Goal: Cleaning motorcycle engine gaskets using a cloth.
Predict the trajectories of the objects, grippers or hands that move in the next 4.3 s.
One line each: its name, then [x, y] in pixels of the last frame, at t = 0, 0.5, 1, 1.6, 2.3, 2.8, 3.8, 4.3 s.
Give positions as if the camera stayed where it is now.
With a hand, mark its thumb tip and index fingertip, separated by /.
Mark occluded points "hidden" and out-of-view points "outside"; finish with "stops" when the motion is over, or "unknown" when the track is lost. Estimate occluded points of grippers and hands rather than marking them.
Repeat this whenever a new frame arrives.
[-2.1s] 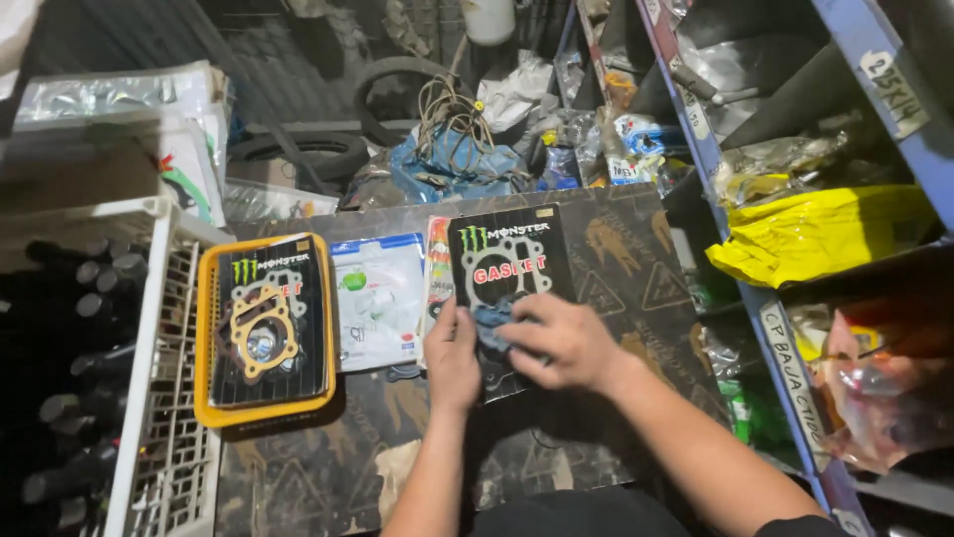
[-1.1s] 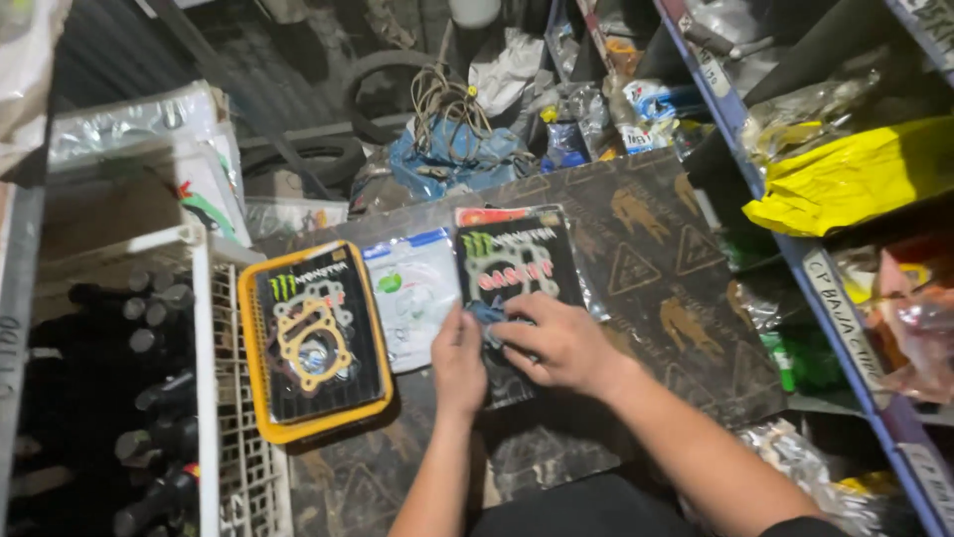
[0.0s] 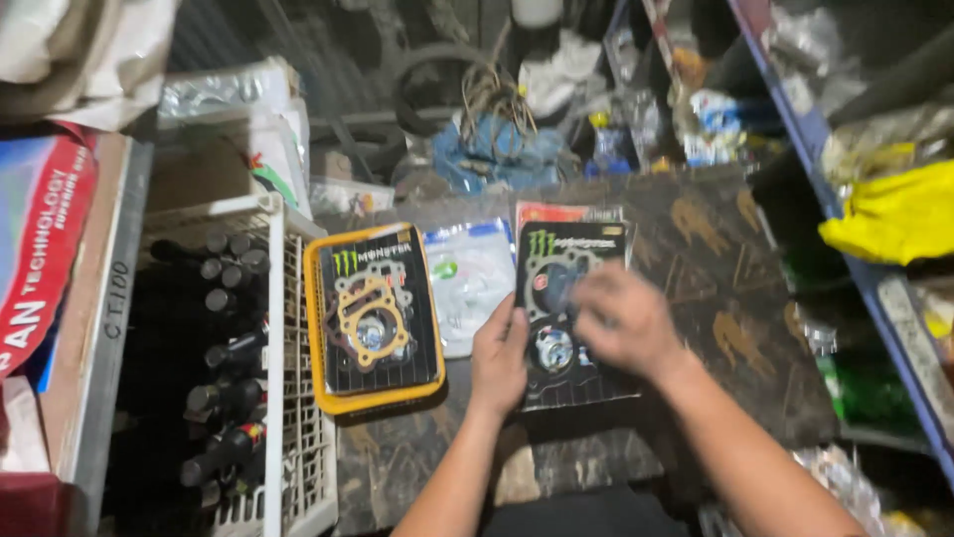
blue-grey cloth: [560, 288] [533, 323] [580, 246] [535, 288] [609, 251] [546, 278] [531, 302] [553, 265]
black Monster pack with grey gasket and white back: [577, 313] [560, 290] [569, 303] [534, 300] [586, 299] [565, 300] [547, 288] [532, 309]
left hand: [520, 312]/[531, 289] [513, 299]/[519, 274] [513, 308]/[516, 285] [479, 302]/[488, 279] [526, 303]/[530, 281] [509, 301]/[510, 284] [494, 298]/[517, 303] [480, 311]/[500, 322]
right hand: [578, 313]/[572, 301] [553, 330]/[552, 327] [588, 265]/[586, 255] [546, 311]/[547, 301] [605, 268]/[608, 259] [556, 304]/[552, 291] [542, 321]/[523, 302] [556, 287]/[548, 262]

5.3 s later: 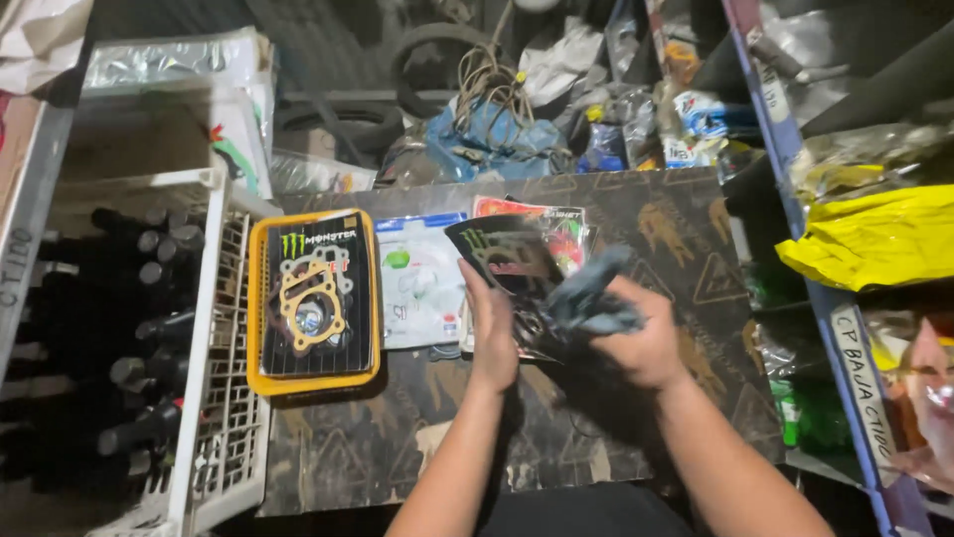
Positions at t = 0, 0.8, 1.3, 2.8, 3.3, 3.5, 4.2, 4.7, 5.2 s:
blue-grey cloth: [590, 301] [476, 252] [482, 241] [475, 289] [479, 297] [478, 339] [545, 244] [488, 307] [500, 325]
black Monster pack with grey gasket and white back: [522, 283] [483, 295] [525, 268] [521, 303] [530, 302] [521, 292] [546, 308] [508, 290] [523, 278]
left hand: [504, 291]/[465, 261] [422, 266]/[478, 245] [431, 291]/[484, 278] [461, 299]/[469, 274] [441, 326]/[462, 298] [436, 332]/[463, 305] [427, 356]/[471, 324] [430, 331]/[484, 306] [480, 262]/[555, 237]
right hand: [575, 344]/[580, 295] [455, 279]/[464, 254] [486, 313]/[472, 271] [509, 303]/[495, 288] [475, 314]/[491, 260] [485, 364]/[460, 316] [561, 255]/[553, 220] [505, 314]/[492, 289] [526, 338]/[502, 320]

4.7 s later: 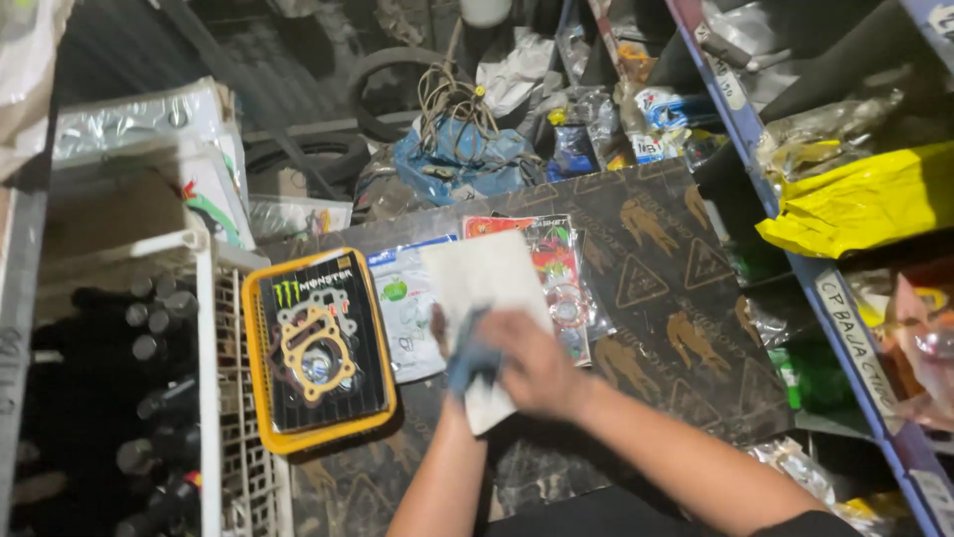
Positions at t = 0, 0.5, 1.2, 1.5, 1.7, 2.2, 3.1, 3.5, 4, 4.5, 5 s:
blue-grey cloth: [474, 355] [490, 377] [508, 361] [474, 380] [505, 296] [494, 390] [516, 293] [516, 304] [474, 390] [495, 306] [502, 368]
black Monster pack with grey gasket and white back: [490, 325] [505, 318] [517, 335] [496, 324] [518, 344] [494, 320] [516, 354] [518, 351] [492, 326] [504, 342] [503, 331]
left hand: [416, 380]/[468, 345] [459, 308]/[532, 271] [500, 339]/[480, 312] [436, 304]/[488, 280] [441, 308]/[495, 278] [451, 317]/[513, 265] [514, 333]/[524, 262] [447, 323]/[526, 288] [453, 319]/[505, 302] [453, 309]/[489, 298] [451, 287]/[526, 267]
right hand: [492, 359]/[475, 336] [518, 386]/[491, 373] [527, 359]/[500, 350] [503, 388]/[469, 370] [527, 309]/[499, 284] [501, 376]/[478, 361] [534, 296]/[511, 263] [527, 312]/[509, 276] [493, 419]/[473, 382] [509, 304]/[486, 287] [523, 367]/[493, 353]

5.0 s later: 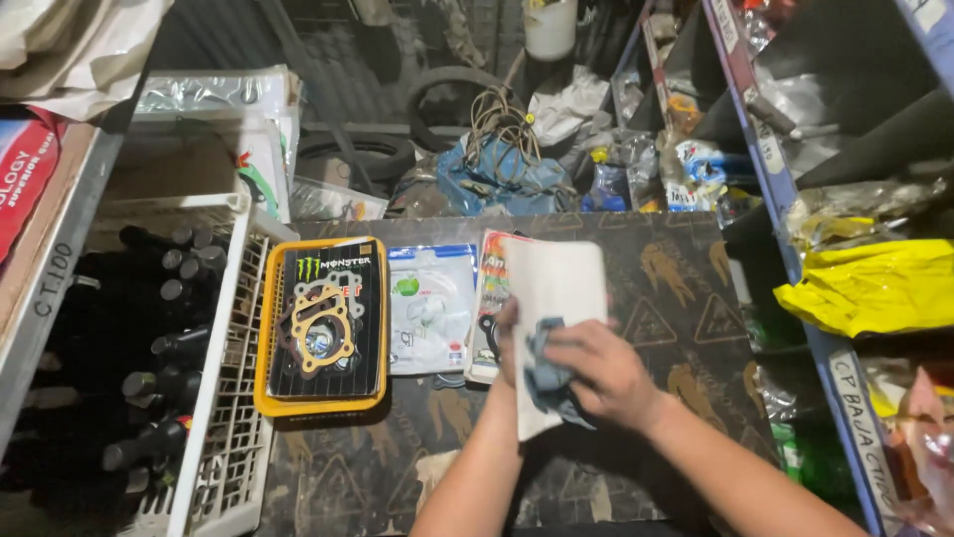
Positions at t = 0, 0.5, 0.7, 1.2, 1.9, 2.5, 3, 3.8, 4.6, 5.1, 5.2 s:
blue-grey cloth: [550, 368] [561, 346] [536, 360] [551, 309] [524, 321] [548, 321] [599, 374] [588, 307] [586, 331] [562, 370] [589, 308]
black Monster pack with grey gasket and white back: [559, 331] [556, 352] [541, 333] [546, 348] [536, 345] [561, 337] [559, 334] [568, 330] [591, 327] [543, 325] [573, 339]
left hand: [514, 282]/[590, 273] [526, 328]/[557, 317] [506, 313]/[540, 312] [458, 304]/[512, 286] [436, 324]/[487, 302] [428, 357]/[486, 330] [503, 299]/[562, 266] [515, 335]/[537, 297] [558, 299]/[619, 285] [541, 302]/[603, 289] [541, 306]/[603, 294]
right hand: [570, 372]/[543, 352] [587, 347]/[561, 327] [552, 362]/[526, 336] [568, 309]/[547, 286] [538, 321]/[519, 303] [562, 316]/[540, 293] [603, 356]/[579, 342] [605, 302]/[585, 267] [605, 337]/[579, 300] [577, 377]/[554, 344] [601, 310]/[584, 277]

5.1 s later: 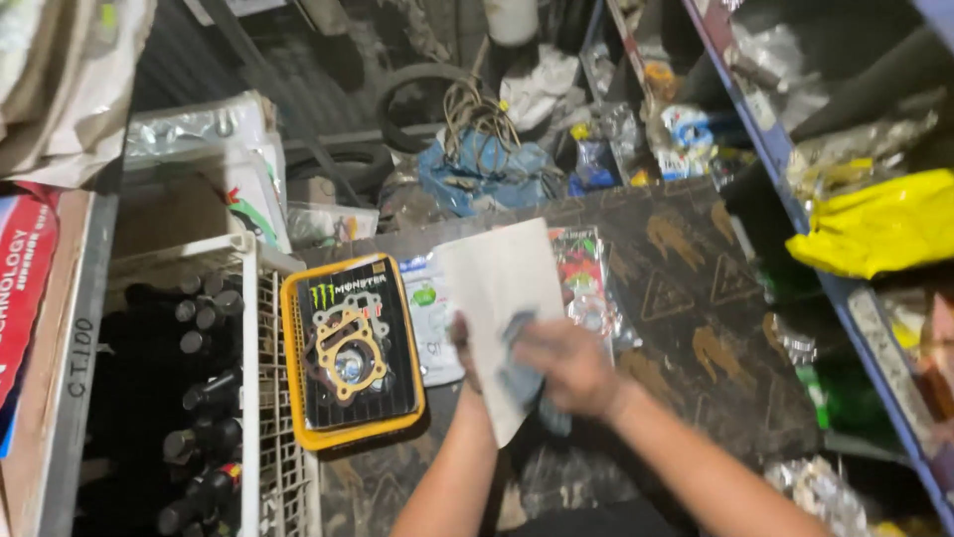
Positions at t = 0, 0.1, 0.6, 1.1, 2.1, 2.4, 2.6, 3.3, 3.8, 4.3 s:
blue-grey cloth: [526, 373] [544, 306] [531, 389] [574, 320] [561, 295] [508, 308] [438, 335] [380, 345] [573, 336] [575, 360]
black Monster pack with grey gasket and white back: [505, 325] [538, 336] [524, 320] [544, 331] [515, 289] [464, 300] [403, 313] [301, 354] [292, 354] [292, 354]
small clear bag with orange ring gasket: [592, 310] [592, 310] [592, 310] [592, 310] [592, 310] [592, 310] [592, 310] [592, 310] [592, 310] [530, 319]
left hand: [499, 303]/[560, 281] [499, 307]/[561, 286] [517, 311]/[580, 285] [517, 324]/[547, 300] [495, 294]/[441, 256] [467, 326]/[407, 288] [404, 353]/[340, 320] [342, 369]/[293, 326] [525, 339]/[486, 304] [546, 338]/[505, 304]
right hand: [543, 377]/[515, 347] [558, 306]/[535, 275] [527, 385]/[512, 358] [565, 328]/[562, 304] [551, 284]/[557, 308] [494, 292]/[496, 306] [429, 308]/[426, 316] [366, 337]/[379, 330] [557, 317]/[570, 307] [554, 339]/[564, 326]

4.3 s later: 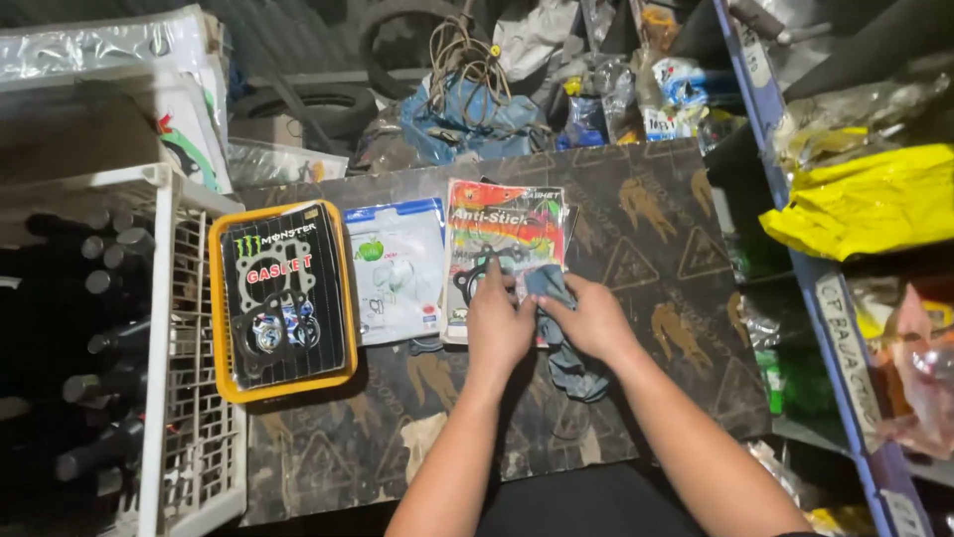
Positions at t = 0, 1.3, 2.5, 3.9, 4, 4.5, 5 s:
blue-grey cloth: [562, 328] [540, 315] [462, 241] [482, 261] [461, 272] [473, 254] [459, 267]
small clear bag with orange ring gasket: [522, 286] [497, 286] [480, 300] [471, 275] [468, 272] [466, 280] [457, 274]
left hand: [535, 303]/[497, 266] [486, 273]/[492, 273] [450, 268]/[487, 265] [408, 246]/[465, 222] [426, 245]/[469, 231] [417, 255]/[464, 243] [401, 257]/[452, 242]
right hand: [543, 305]/[554, 294] [531, 257]/[521, 263] [492, 256]/[490, 227] [484, 266]/[481, 228] [467, 286]/[457, 251] [473, 261]/[461, 232] [471, 265]/[460, 252]

